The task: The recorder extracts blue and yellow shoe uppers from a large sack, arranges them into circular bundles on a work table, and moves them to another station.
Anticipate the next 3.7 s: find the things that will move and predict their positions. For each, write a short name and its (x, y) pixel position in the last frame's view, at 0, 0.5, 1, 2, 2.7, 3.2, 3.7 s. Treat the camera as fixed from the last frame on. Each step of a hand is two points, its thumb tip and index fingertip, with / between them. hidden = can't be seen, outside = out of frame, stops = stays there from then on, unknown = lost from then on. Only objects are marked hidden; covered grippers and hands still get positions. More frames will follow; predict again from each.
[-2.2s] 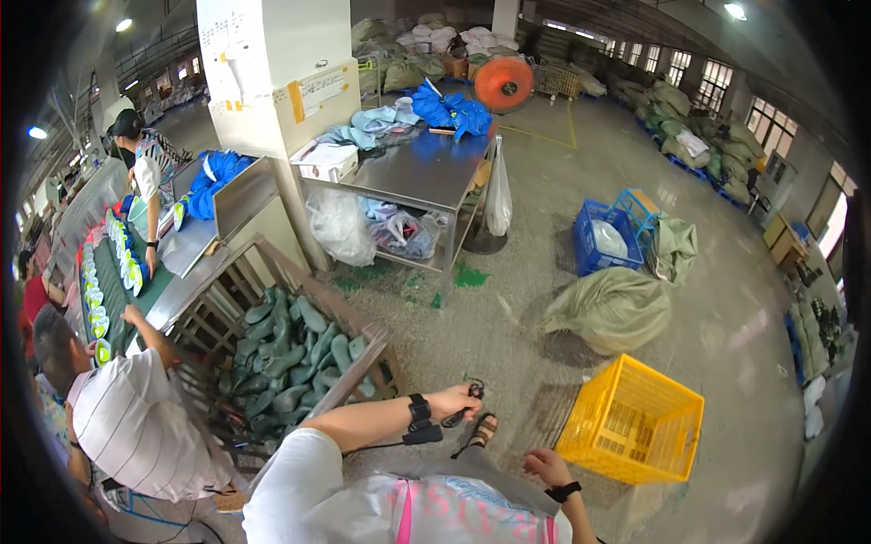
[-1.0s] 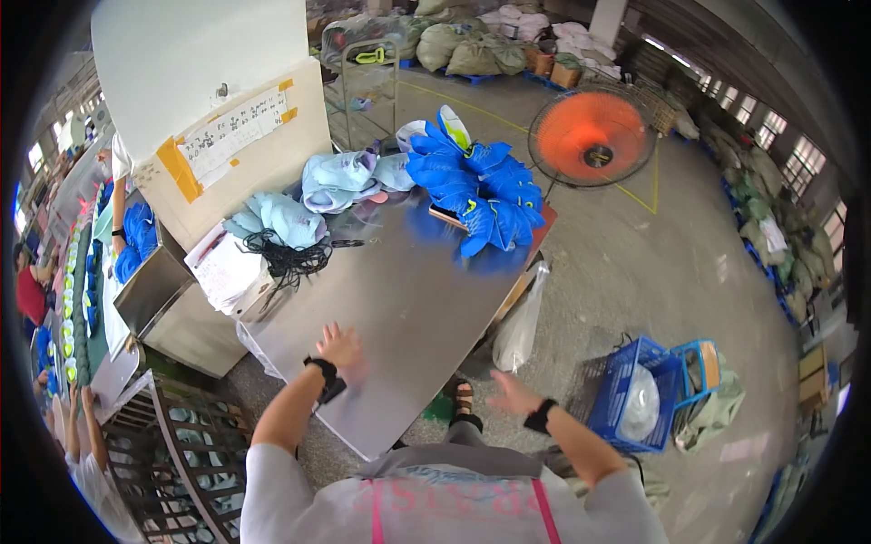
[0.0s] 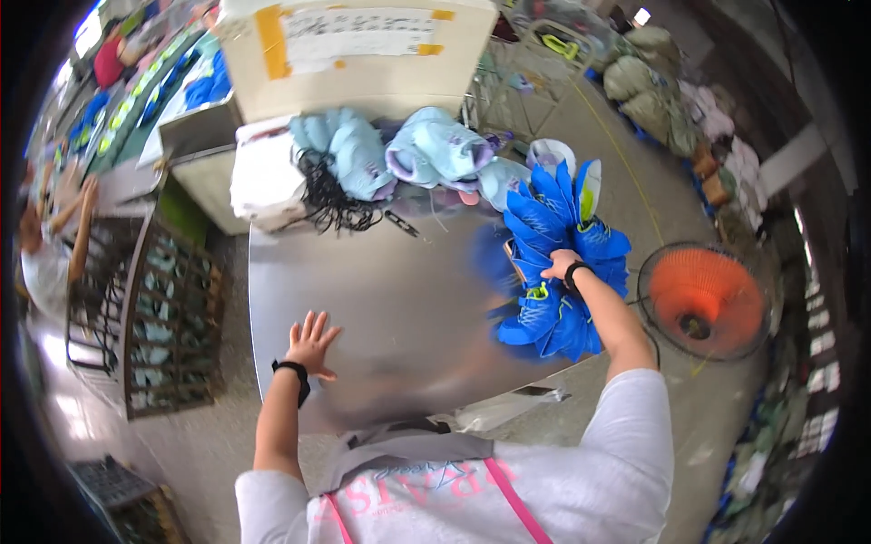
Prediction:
stack of blue shoe uppers: (539, 228) (529, 238) (540, 238) (292, 327) (277, 352) (286, 342) (312, 337)
stack of blue shoe uppers: (588, 286) (581, 296) (590, 293) (444, 332) (388, 336) (378, 328) (403, 328)
left hand: (335, 380)/(338, 328) (341, 374)/(339, 324) (344, 382)/(338, 335) (308, 392)/(319, 352) (348, 428)/(358, 420) (286, 358)/(284, 348) (379, 282)/(392, 270)
right hand: (543, 277)/(554, 262) (665, 202)/(667, 203) (533, 269)/(531, 260) (460, 372)/(475, 376) (383, 424)/(366, 402) (392, 346)/(387, 336) (400, 317)/(398, 284)

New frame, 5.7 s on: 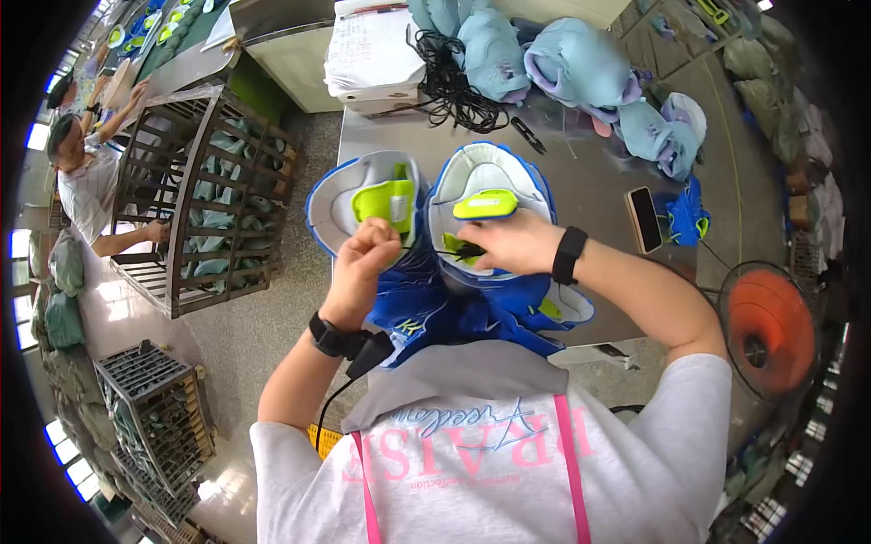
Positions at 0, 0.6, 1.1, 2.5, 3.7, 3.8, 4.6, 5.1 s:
stack of blue shoe uppers: (388, 265) (384, 235) (390, 217) (415, 268) (415, 268) (397, 232) (395, 209) (388, 233)
stack of blue shoe uppers: (493, 258) (510, 234) (520, 230) (532, 255) (532, 255) (531, 252) (563, 205) (563, 205)
left hand: (394, 249)/(376, 259) (472, 245)/(460, 230) (503, 207)/(496, 201) (483, 75)/(486, 76) (409, 353)/(421, 317) (406, 372)/(410, 340) (332, 287)/(320, 254) (358, 323)/(324, 260)
right hand: (481, 263)/(465, 235) (480, 227)/(483, 221) (436, 204)/(436, 206) (605, 166)/(603, 165) (490, 328)/(488, 288) (468, 326)/(467, 287) (471, 357)/(456, 334) (405, 200)/(411, 181)

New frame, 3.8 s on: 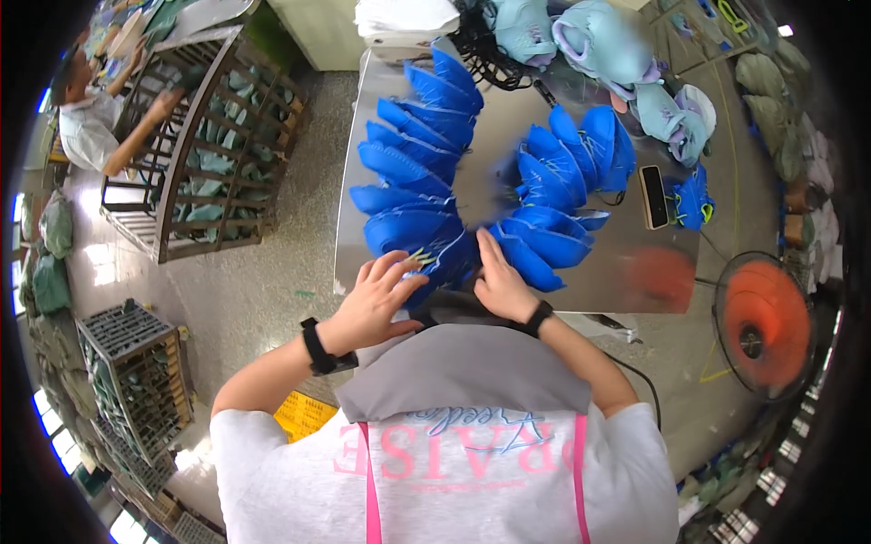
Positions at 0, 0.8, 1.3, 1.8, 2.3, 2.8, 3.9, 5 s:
stack of blue shoe uppers: (415, 170) (412, 151) (401, 178) (370, 200) (211, 103) outside outside outside
stack of blue shoe uppers: (558, 190) (578, 167) stops
left hand: (414, 317)/(423, 279) (338, 227)/(330, 187) (363, 265)/(331, 200) (330, 264)/(325, 188) (173, 182)/(178, 129) (174, 19)/outside outside (592, 136)/(618, 123)
right hand: (480, 275)/(482, 233) (479, 310)/(464, 286) (424, 143)/(431, 125) (390, 156)/(404, 141) (214, 56)/(232, 38) outside outside (462, 267)/(460, 271)

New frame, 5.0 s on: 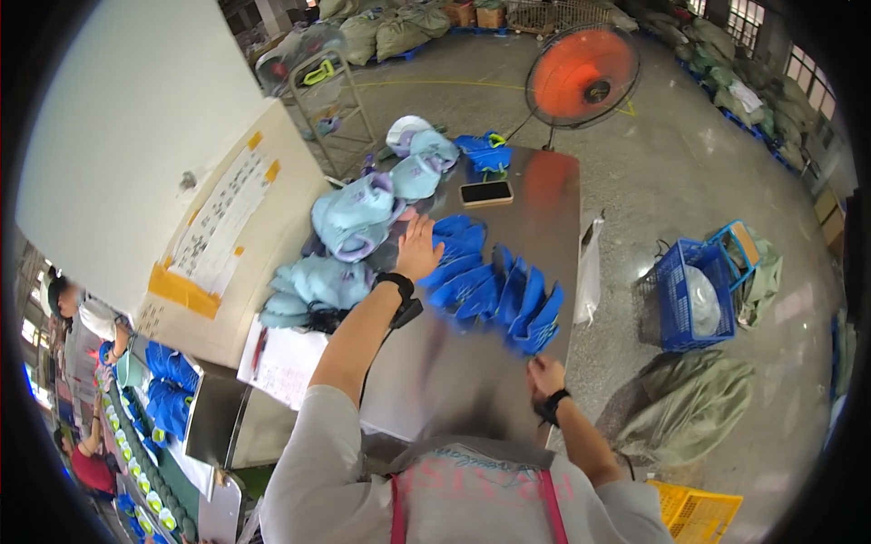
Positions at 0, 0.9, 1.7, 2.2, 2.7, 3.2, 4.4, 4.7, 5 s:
stack of blue shoe uppers: (490, 286) (492, 303) outside hidden hidden hidden hidden hidden hidden
left hand: (440, 247)/(431, 222) (471, 255)/(471, 253) unknown
right hand: (531, 364)/(535, 365) (536, 377)/(532, 382) outside unknown

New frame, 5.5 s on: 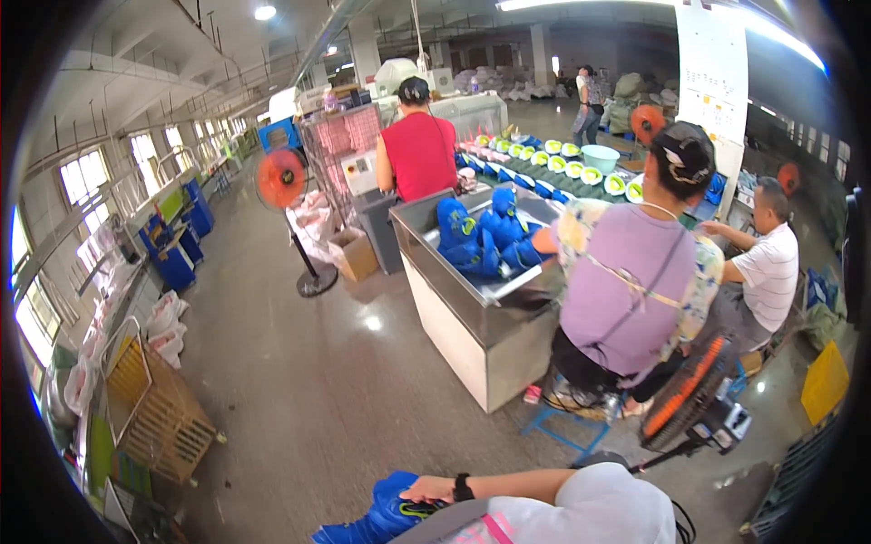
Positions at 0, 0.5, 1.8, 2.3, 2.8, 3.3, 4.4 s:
stack of blue shoe uppers: (381, 514) (377, 265) (500, 234) (500, 227) stops
black tie cord: hidden hidden hidden (444, 334) (459, 505) outside hidden
left hand: (347, 507)/(354, 503) (320, 290)/(331, 281) (451, 198)/(452, 194) (436, 349)/(444, 354) (492, 483)/(491, 499) outside (808, 436)/(807, 434)
right hand: (402, 496)/(418, 501) (431, 261)/(432, 269) (499, 269)/(502, 277) (426, 349)/(432, 348) (465, 533)/(467, 529) outside unknown

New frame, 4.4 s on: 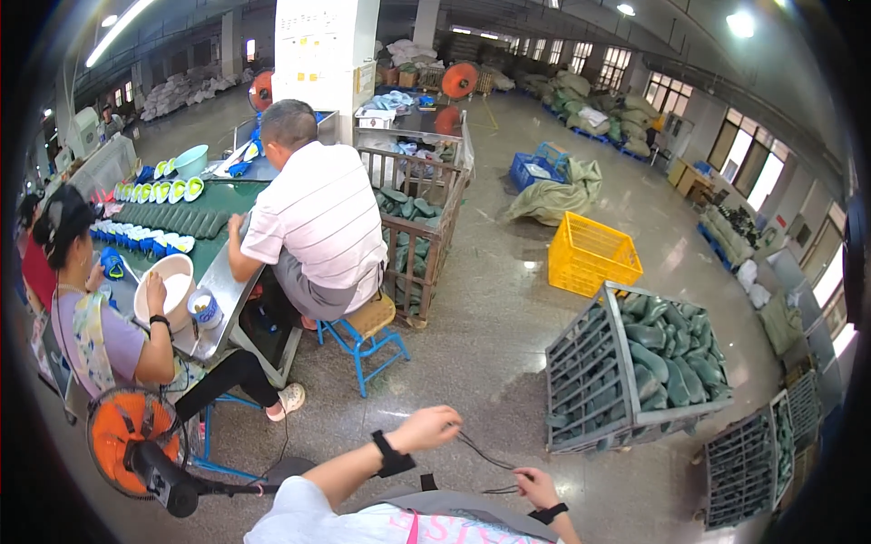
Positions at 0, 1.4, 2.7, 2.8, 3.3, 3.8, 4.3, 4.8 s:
black tie cord: (490, 460) (520, 178) (476, 130) (469, 135) (449, 134) (457, 126) (460, 127) (456, 133)
left hand: (456, 431)/(457, 425) (517, 179)/(517, 186) (475, 134)/(473, 138) (470, 138)/(468, 143) (446, 128)/(444, 129) (461, 121)/(458, 123) stops
right hand: (518, 478)/(514, 474) (534, 182)/(531, 181) (479, 129)/(477, 130) (470, 132)/(470, 134) (453, 137)/(455, 140) (458, 132)/(449, 130) (465, 133)/(458, 132) (454, 144)/(451, 146)

